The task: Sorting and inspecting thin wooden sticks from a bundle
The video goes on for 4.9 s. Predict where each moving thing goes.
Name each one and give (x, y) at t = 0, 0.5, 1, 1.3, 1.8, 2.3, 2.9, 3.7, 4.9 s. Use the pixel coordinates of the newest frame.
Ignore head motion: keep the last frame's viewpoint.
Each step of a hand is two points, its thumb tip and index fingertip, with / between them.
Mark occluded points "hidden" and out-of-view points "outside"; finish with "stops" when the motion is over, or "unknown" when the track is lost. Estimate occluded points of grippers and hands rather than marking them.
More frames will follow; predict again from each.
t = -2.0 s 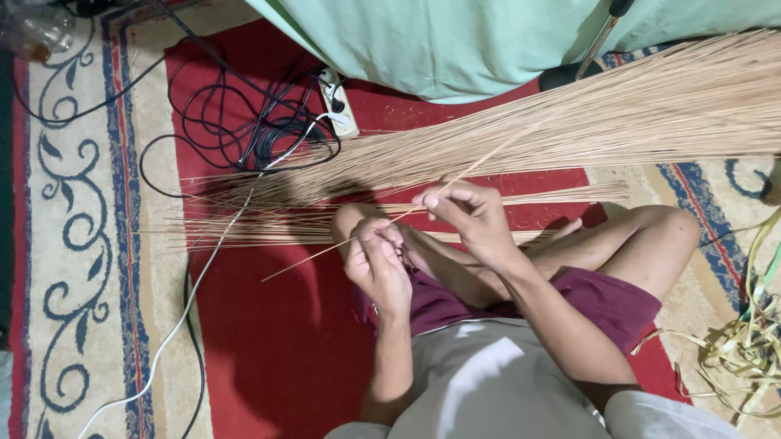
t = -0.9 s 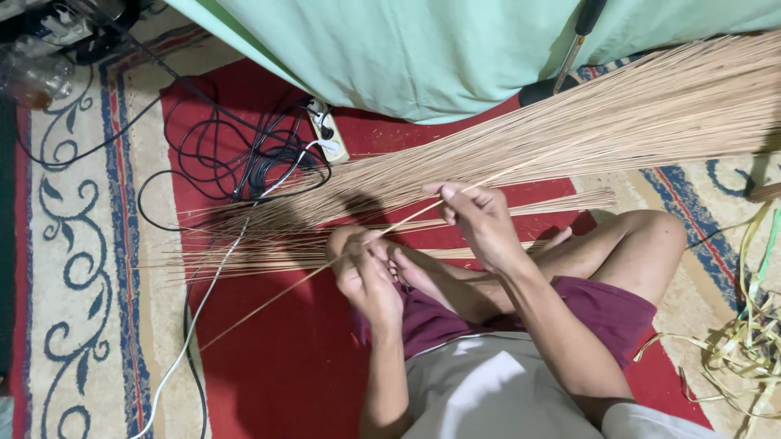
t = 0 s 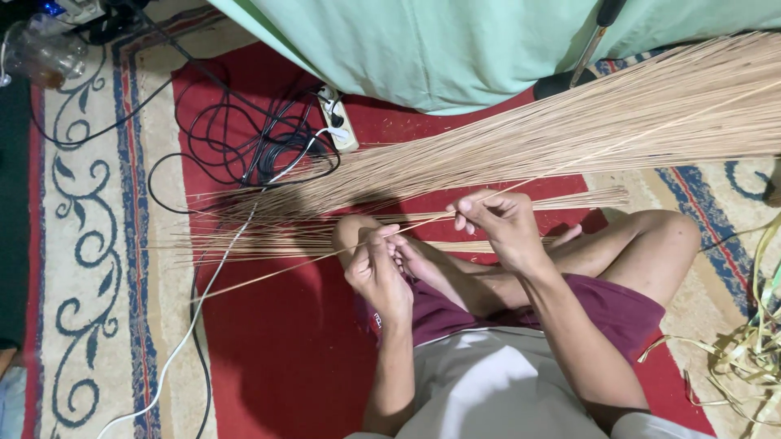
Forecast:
long thin wooden stick: (476, 201) (465, 203) (446, 216) (432, 234) (430, 227) (422, 233) (403, 237) (378, 238) (325, 248)
left hand: (378, 231)/(400, 228) (357, 226)/(386, 222) (378, 228)/(400, 225) (392, 228)/(420, 231) (400, 226)/(426, 224) (409, 229)/(432, 229) (436, 228)/(451, 230) (411, 231)/(427, 233) (444, 230)/(466, 233)
right hand: (458, 201)/(455, 211) (490, 183)/(483, 201) (490, 193)/(480, 205) (480, 216)/(474, 228) (515, 207)/(506, 215) (523, 209)/(516, 195) (508, 232)/(499, 228) (564, 220)/(541, 196) (549, 222)/(531, 217)

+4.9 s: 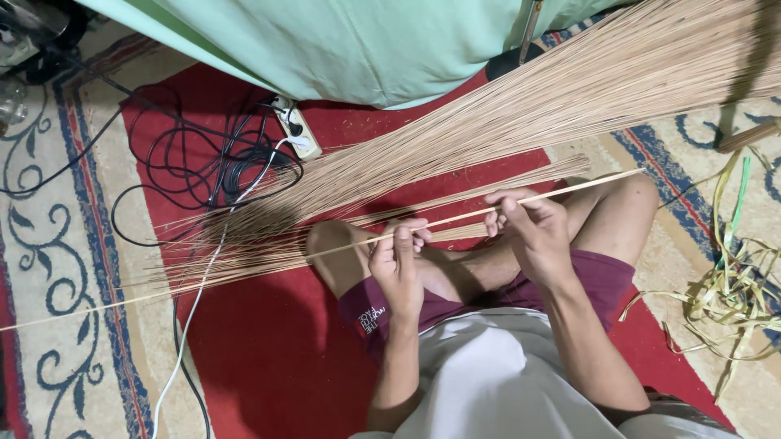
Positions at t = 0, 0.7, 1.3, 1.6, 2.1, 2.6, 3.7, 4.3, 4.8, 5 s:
long thin wooden stick: (287, 261) (265, 246) (246, 261) (243, 257) (243, 269) (248, 308) (243, 303) (242, 302) (239, 268) (231, 233)
left hand: (404, 225)/(426, 224) (404, 228)/(427, 231) (387, 232)/(408, 232) (373, 236)/(394, 239) (376, 239)/(398, 238) (405, 237)/(424, 237) (415, 243)/(437, 244) (392, 239)/(415, 238) (379, 232)/(399, 232) (448, 219)/(449, 215)
right hand: (506, 201)/(488, 198) (478, 235)/(470, 221) (499, 221)/(481, 216) (512, 236)/(482, 220) (500, 237)/(496, 209) (530, 192)/(511, 198) (535, 186)/(518, 217) (514, 201)/(494, 213) (484, 223)/(486, 216) (473, 222)/(470, 219)

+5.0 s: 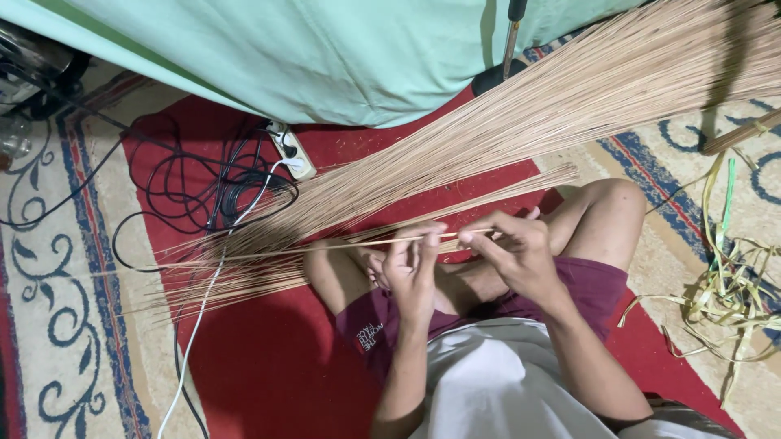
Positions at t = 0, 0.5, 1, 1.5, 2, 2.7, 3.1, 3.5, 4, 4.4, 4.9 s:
long thin wooden stick: (226, 259) (281, 251) (291, 240) hidden hidden hidden hidden hidden hidden hidden hidden
small bunch of thin sticks: (378, 229) (378, 229) (378, 229) (391, 226) (392, 212) (421, 198) (425, 203) stops
left hand: (438, 235)/(440, 231) (364, 218)/(376, 217) (279, 233)/(288, 238) (302, 221)/(311, 242) (441, 207)/(435, 191) (451, 184)/(444, 191) (390, 138)/(393, 150) (477, 176)/(468, 158) (446, 190)/(437, 212) (473, 192)/(473, 188) (443, 183)/(437, 204)
right hand: (462, 237)/(460, 234) (560, 175)/(571, 175) (564, 175)/(578, 171) (526, 204)/(525, 187) (527, 189)/(527, 172) (554, 178)/(565, 180) (562, 183)/(575, 182) (549, 185)/(563, 184) (564, 184)/(583, 185) (553, 188)/(561, 177) (553, 185)/(561, 176)

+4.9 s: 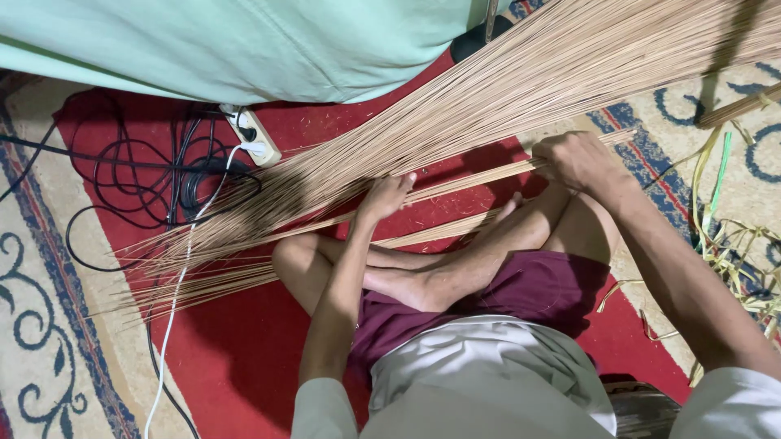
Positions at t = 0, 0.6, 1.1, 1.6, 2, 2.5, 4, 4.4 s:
small bunch of thin sticks: (390, 202) (395, 201) (392, 204) (394, 202) (392, 207) (388, 206) (378, 230) (378, 240)
left hand: (415, 174)/(411, 194) (376, 147)/(382, 162) (446, 159)/(462, 153) (481, 174)/(467, 179) (504, 181)/(488, 179) (516, 179)/(502, 176) (449, 239)/(448, 210) (454, 238)/(449, 220)
right hand: (534, 174)/(543, 163) (551, 173)/(565, 163) (541, 171)/(548, 155) (537, 169)/(555, 163) (545, 170)/(550, 161) (627, 73)/(542, 93) (514, 178)/(536, 180) (515, 181)/(541, 183)

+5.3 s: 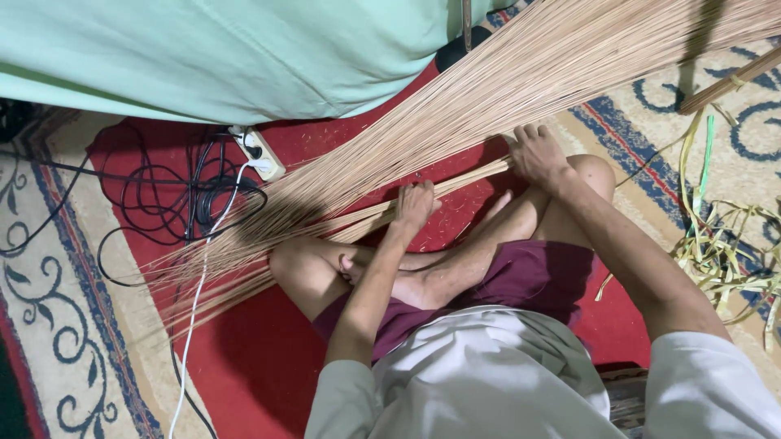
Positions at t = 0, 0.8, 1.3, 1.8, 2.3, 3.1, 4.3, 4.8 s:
small bunch of thin sticks: (372, 212) (368, 206) (368, 207) (366, 206) (361, 233) (349, 259) (322, 275) (322, 275)
left hand: (441, 205)/(428, 189) (475, 171)/(469, 163) (488, 167)/(481, 161) (438, 190)/(434, 179) (390, 219)/(383, 233) (393, 238)/(381, 243) (395, 240)/(393, 242) (353, 197)/(356, 195)
right hand: (512, 160)/(513, 145) (570, 75)/(533, 77) (505, 94)/(486, 108) (518, 158)/(521, 149) (522, 171)/(523, 164) (514, 179)/(521, 170) (512, 180)/(518, 178) (445, 128)/(451, 139)

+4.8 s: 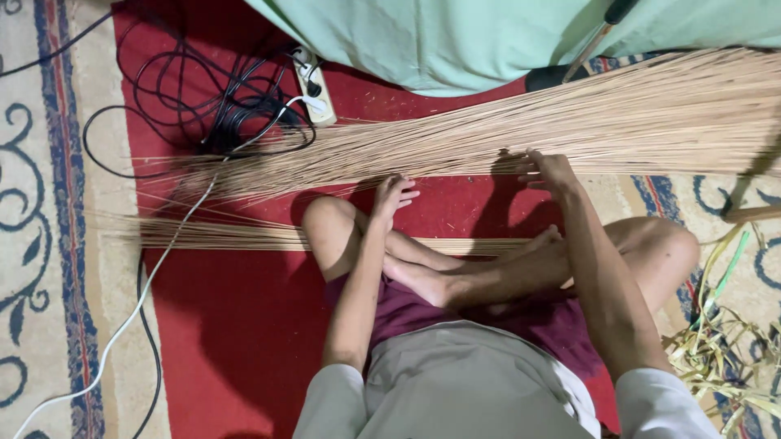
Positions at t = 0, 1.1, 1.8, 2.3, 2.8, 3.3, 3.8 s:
long thin wooden stick: hidden hidden (581, 133) (598, 153) (577, 167) (572, 165) (558, 168)
left hand: (409, 178)/(408, 177) (387, 165)/(396, 168) (376, 173)/(375, 155) (397, 168)/(414, 165) (385, 194)/(405, 189) (382, 195)/(404, 189) (390, 205)/(418, 201)
right hand: (527, 148)/(522, 160) (517, 143)/(516, 149) (567, 129)/(560, 131) (488, 149)/(474, 158) (448, 177)/(440, 184) (453, 178)/(442, 165) (457, 181)/(445, 163)

